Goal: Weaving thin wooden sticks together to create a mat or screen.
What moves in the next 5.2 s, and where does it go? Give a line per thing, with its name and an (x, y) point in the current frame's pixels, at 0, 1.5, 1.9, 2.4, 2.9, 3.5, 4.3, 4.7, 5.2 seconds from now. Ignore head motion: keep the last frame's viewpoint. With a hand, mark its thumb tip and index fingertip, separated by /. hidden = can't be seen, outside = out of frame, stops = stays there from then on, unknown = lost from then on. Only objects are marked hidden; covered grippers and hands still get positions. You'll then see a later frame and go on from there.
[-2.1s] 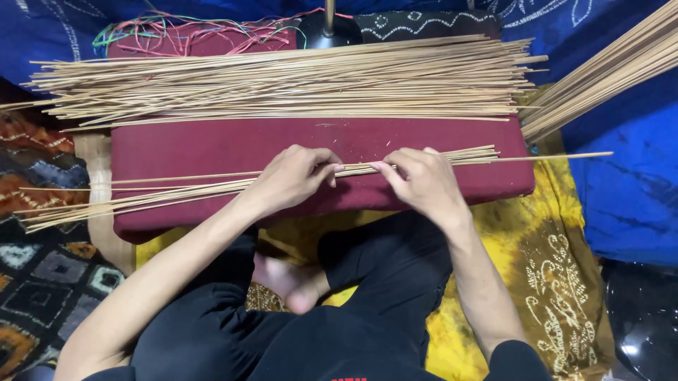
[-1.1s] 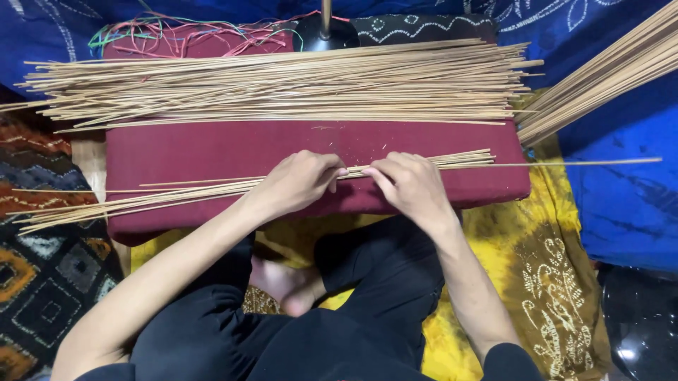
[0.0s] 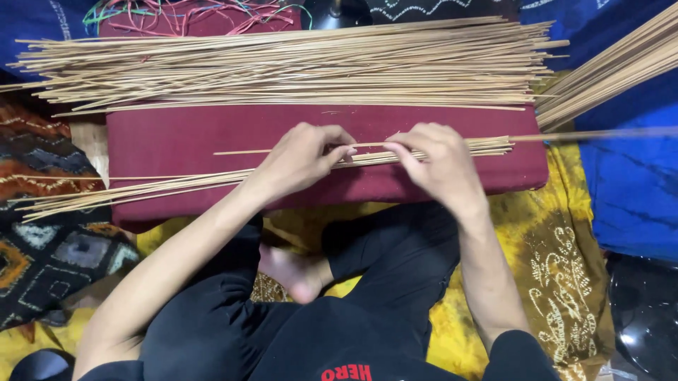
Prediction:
single thin wooden stick: (471, 140) (493, 171) (548, 209) (561, 209) (543, 202) (472, 195) (360, 152) (321, 142) (270, 149)
left hand: (343, 152)/(352, 152) (339, 156)/(343, 158) (322, 160)/(324, 165) (327, 165)/(332, 172) (307, 151)/(313, 154) (318, 116)/(338, 100) (343, 150)/(361, 156) (326, 137)/(345, 140) (331, 139)/(349, 144)
right hand: (389, 147)/(390, 143) (382, 162)/(371, 160) (362, 166)/(353, 171) (359, 167)/(354, 175) (370, 159)/(355, 160) (370, 134)/(347, 131) (367, 158)/(354, 153) (392, 151)/(379, 146) (385, 148)/(379, 145)

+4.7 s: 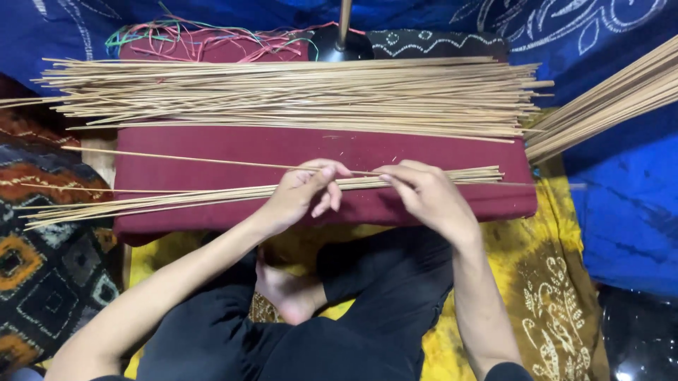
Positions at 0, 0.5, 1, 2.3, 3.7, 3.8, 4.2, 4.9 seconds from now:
single thin wooden stick: (323, 170) (274, 176) (303, 170) (282, 161) (175, 190) (174, 182) (179, 189) (177, 183)
left hand: (328, 167)/(345, 170) (333, 169)/(349, 173) (363, 198)/(379, 186) (356, 182)/(367, 166) (365, 192)/(376, 184) (363, 184)/(374, 178) (364, 185)/(375, 180) (369, 188)/(375, 182)
right hand: (389, 182)/(377, 176) (383, 179)/(377, 175) (381, 176)/(377, 171) (391, 177)/(384, 171) (384, 198)/(373, 195) (395, 189)/(386, 185) (405, 187)/(398, 184) (418, 188)/(409, 184)

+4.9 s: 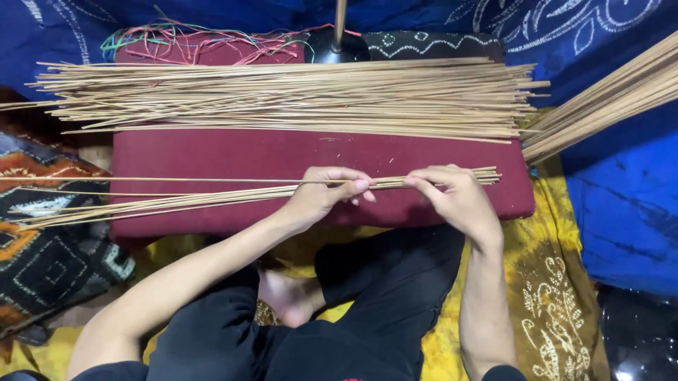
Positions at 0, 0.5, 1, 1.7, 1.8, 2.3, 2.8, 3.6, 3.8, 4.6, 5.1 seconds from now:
single thin wooden stick: (175, 180) (156, 170) (182, 169) (180, 159) (182, 159) (179, 169) (178, 179) (193, 192) (197, 194) (273, 182) (304, 185)
left hand: (366, 185)/(373, 179) (370, 197)/(376, 191) (365, 184)/(370, 180) (361, 166)/(379, 159) (357, 165)/(385, 177) (383, 185)/(386, 167) (368, 191)/(374, 186) (354, 192)/(358, 188) (357, 194)/(360, 197) (345, 180)/(347, 185) (348, 191)/(354, 194)
right hand: (415, 185)/(406, 181) (385, 196)/(378, 193) (426, 173)/(419, 185) (409, 175)/(403, 196) (422, 168)/(415, 192) (400, 184)/(397, 204) (400, 186)/(394, 186) (404, 182)/(403, 177) (396, 186)/(392, 182) (413, 175)/(413, 170) (383, 189)/(382, 185)

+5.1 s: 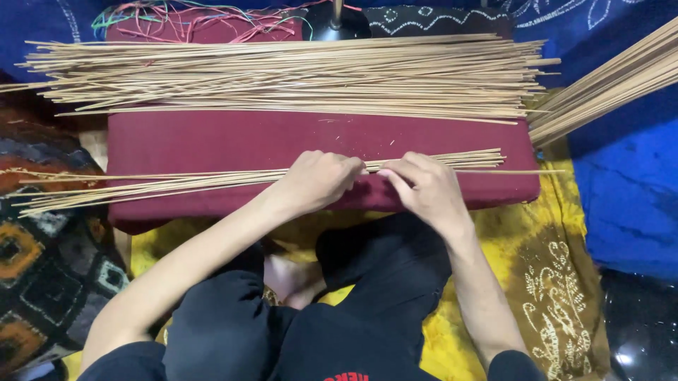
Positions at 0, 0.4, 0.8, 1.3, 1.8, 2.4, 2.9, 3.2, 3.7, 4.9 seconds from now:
single thin wooden stick: (302, 169) (352, 162) (392, 158) (441, 171) (481, 183) (535, 195) (538, 196) (529, 188) (427, 165) (375, 163)
left hand: (348, 175)/(354, 178) (340, 170)/(344, 170) (333, 167)/(340, 164) (338, 173)/(344, 169) (327, 163)/(331, 158) (321, 167)/(332, 165) (304, 161)/(305, 162) (295, 155)/(292, 161) (218, 125)/(223, 123) (311, 175)/(322, 183)
right hand: (385, 173)/(383, 168) (390, 165)/(390, 165) (392, 163)/(390, 162) (382, 170)/(377, 167) (389, 164)/(382, 159) (375, 169)/(368, 163) (371, 167)/(361, 165) (388, 167)/(377, 164) (336, 151)/(324, 149) (349, 169)/(347, 165)

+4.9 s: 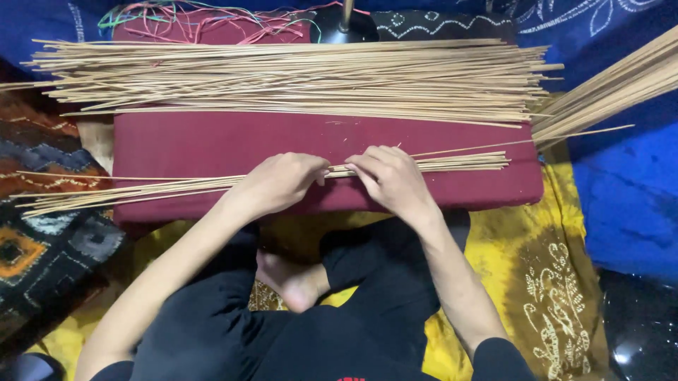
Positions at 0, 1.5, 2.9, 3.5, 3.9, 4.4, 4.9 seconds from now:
single thin wooden stick: (376, 162) (300, 160) (220, 178) (208, 178) (187, 179) stops
left hand: (313, 172)/(323, 180) (349, 158)/(358, 162) (358, 158)/(367, 152) (367, 162)/(376, 155) (368, 165)/(381, 157) (366, 165)/(383, 156) (362, 164)/(381, 156)
right hand: (351, 167)/(348, 163) (385, 154)/(384, 151) (403, 148)/(412, 131) (405, 154)/(413, 147) (428, 151)/(422, 146) (448, 141)/(438, 134) (426, 156)/(430, 131)

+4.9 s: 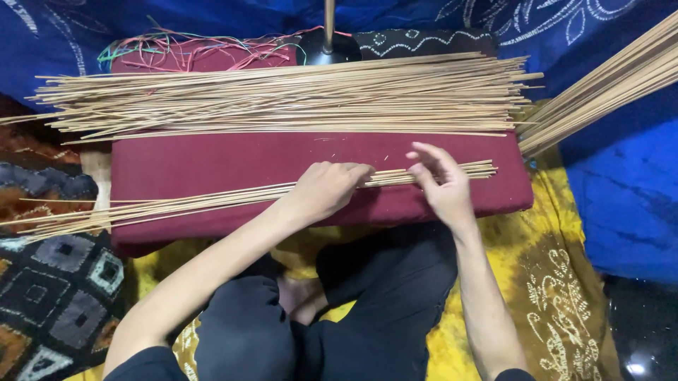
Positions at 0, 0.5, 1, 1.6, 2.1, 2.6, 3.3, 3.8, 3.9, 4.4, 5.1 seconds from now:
single thin wooden stick: (180, 199) (178, 202) (230, 194) (261, 197) hidden hidden hidden hidden hidden hidden hidden
small bundle of thin wooden sticks: (258, 194) (258, 194) (258, 194) (265, 198) (263, 199) (262, 190) (252, 196) (252, 200) (249, 202) (272, 206) (273, 197)
left hand: (351, 179)/(369, 171) (359, 181)/(368, 173) (369, 172)/(368, 169) (366, 188)/(368, 177) (360, 187)/(365, 177) (377, 183)/(382, 166) (377, 177)/(387, 158) (366, 182)/(388, 167) (366, 185)/(385, 172) (371, 188)/(388, 172) (370, 190)/(365, 185)
right hand: (412, 169)/(414, 145) (405, 173)/(401, 169) (456, 157)/(449, 155) (495, 167)/(491, 146) (490, 171)/(480, 154) (490, 169)/(482, 151) (521, 163)/(522, 140) (404, 184)/(393, 157) (402, 177)/(391, 156) (416, 176)/(412, 164) (429, 166)/(442, 184)

